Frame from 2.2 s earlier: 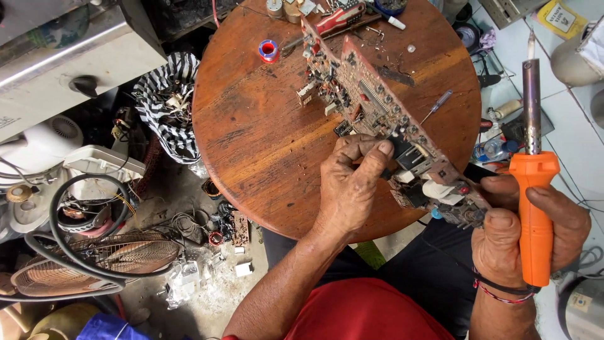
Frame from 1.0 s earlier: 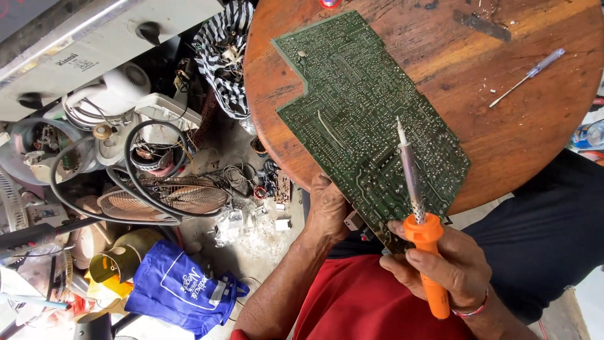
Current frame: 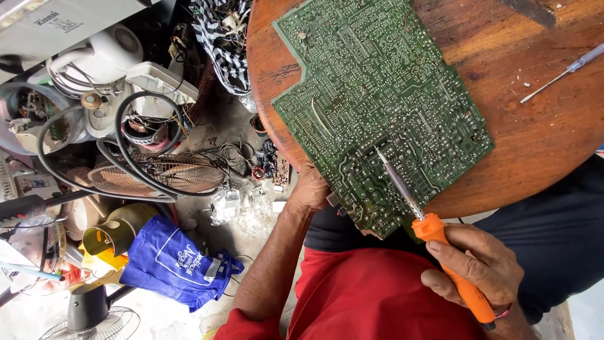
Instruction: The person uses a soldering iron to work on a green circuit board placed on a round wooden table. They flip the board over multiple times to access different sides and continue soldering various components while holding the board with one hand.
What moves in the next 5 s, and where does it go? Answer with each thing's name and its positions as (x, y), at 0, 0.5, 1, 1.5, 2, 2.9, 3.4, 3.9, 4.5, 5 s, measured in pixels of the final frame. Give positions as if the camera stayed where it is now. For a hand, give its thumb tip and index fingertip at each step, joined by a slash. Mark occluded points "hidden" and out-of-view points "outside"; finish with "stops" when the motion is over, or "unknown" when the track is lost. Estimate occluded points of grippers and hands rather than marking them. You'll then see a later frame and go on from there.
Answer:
orange-handled soldering iron: (429, 229) (416, 223) (416, 218) (408, 209) (408, 206) (403, 205) (398, 207) (402, 210) (405, 208) (398, 211)
left hand: (345, 148)/(343, 151) (341, 151)/(338, 154) (341, 155)/(337, 157) (341, 157)/(336, 159) (341, 162)/(334, 162) (341, 167)/(334, 168) (342, 170)/(335, 169) (342, 173)/(334, 172) stops
right hand: (426, 277)/(434, 245) (419, 252)/(428, 231) (417, 246)/(428, 226) (406, 236)/(421, 213) (405, 233)/(419, 211) (400, 231)/(413, 211) (393, 232)/(403, 213) (399, 234)/(412, 215) (400, 233)/(414, 215) (395, 235)/(409, 216)

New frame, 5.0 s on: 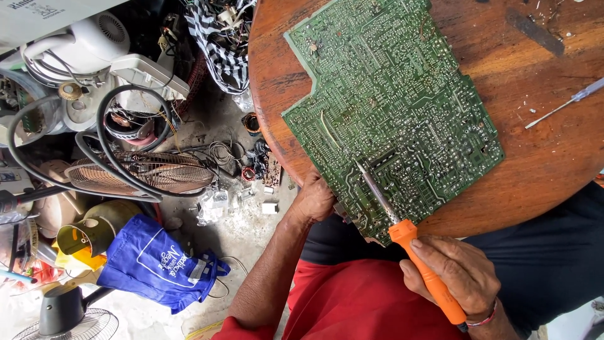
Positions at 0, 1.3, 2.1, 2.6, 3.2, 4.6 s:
orange-handled soldering iron: (405, 237) (410, 237) (409, 237) (417, 247) stops
right hand: (401, 261)/(416, 244) (406, 259)/(421, 243) (402, 262)/(416, 247) (414, 271)/(428, 254) (409, 272)/(422, 255) (414, 271)/(428, 254)

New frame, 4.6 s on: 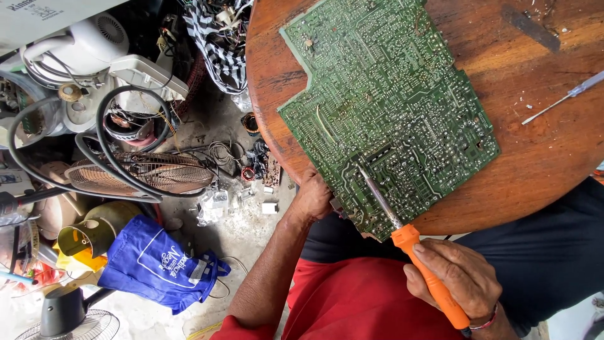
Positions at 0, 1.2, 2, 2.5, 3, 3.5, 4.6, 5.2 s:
orange-handled soldering iron: (408, 242) (415, 234) (418, 236) (415, 234) (420, 234) (425, 230) (440, 212) (416, 231)
right hand: (407, 263)/(420, 247) (417, 259)/(431, 238) (419, 260)/(432, 244) (416, 258)/(429, 241) (420, 257)/(433, 240) (428, 254)/(440, 234) (455, 232)/(455, 211) (418, 254)/(429, 237)

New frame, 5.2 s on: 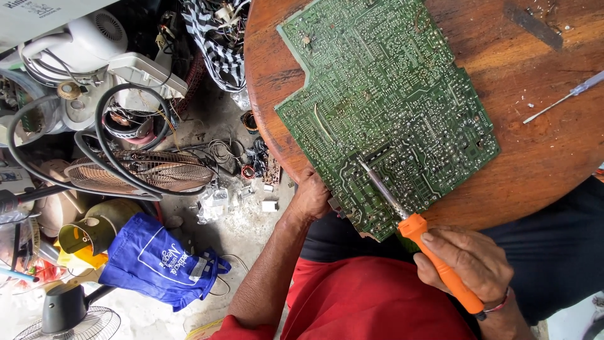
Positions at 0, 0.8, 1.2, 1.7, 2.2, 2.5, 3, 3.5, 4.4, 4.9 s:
orange-handled soldering iron: (415, 231) (412, 239) (409, 237) (411, 235) (410, 234) (410, 235) (409, 238) (407, 237) (397, 212) (393, 210)
left hand: (332, 192)/(327, 187) (332, 192)/(326, 184) (332, 192)/(325, 183) (332, 192)/(324, 180) (331, 191)/(323, 177) (331, 191)/(323, 176) (332, 189)/(323, 172) (330, 190)/(322, 170) (330, 181)/(326, 171) (333, 186)/(335, 174)
right hand: (417, 254)/(428, 237) (413, 259)/(425, 244) (411, 259)/(423, 242) (413, 258)/(425, 240) (412, 259)/(424, 240) (412, 258)/(424, 240) (408, 258)/(421, 243) (406, 259)/(419, 243) (371, 251)/(394, 237) (364, 238)/(389, 235)

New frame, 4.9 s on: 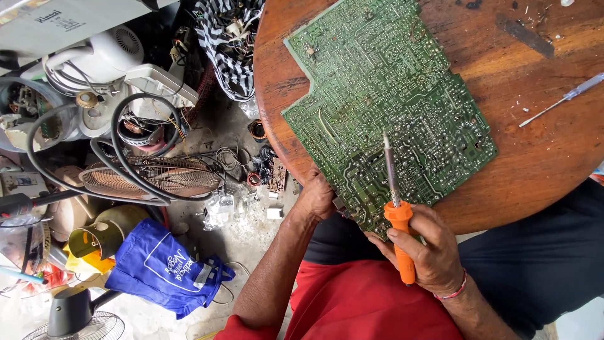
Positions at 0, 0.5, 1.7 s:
green circuit board: (385, 110) (391, 108) (425, 116)
orange-handled soldering iron: (397, 211) (408, 211) (536, 221)
left hand: (339, 192)/(341, 180) (329, 177)/(337, 178) (351, 182)/(388, 156)
right hand: (370, 239)/(394, 234) (381, 236)/(402, 233) (490, 257)/(545, 259)

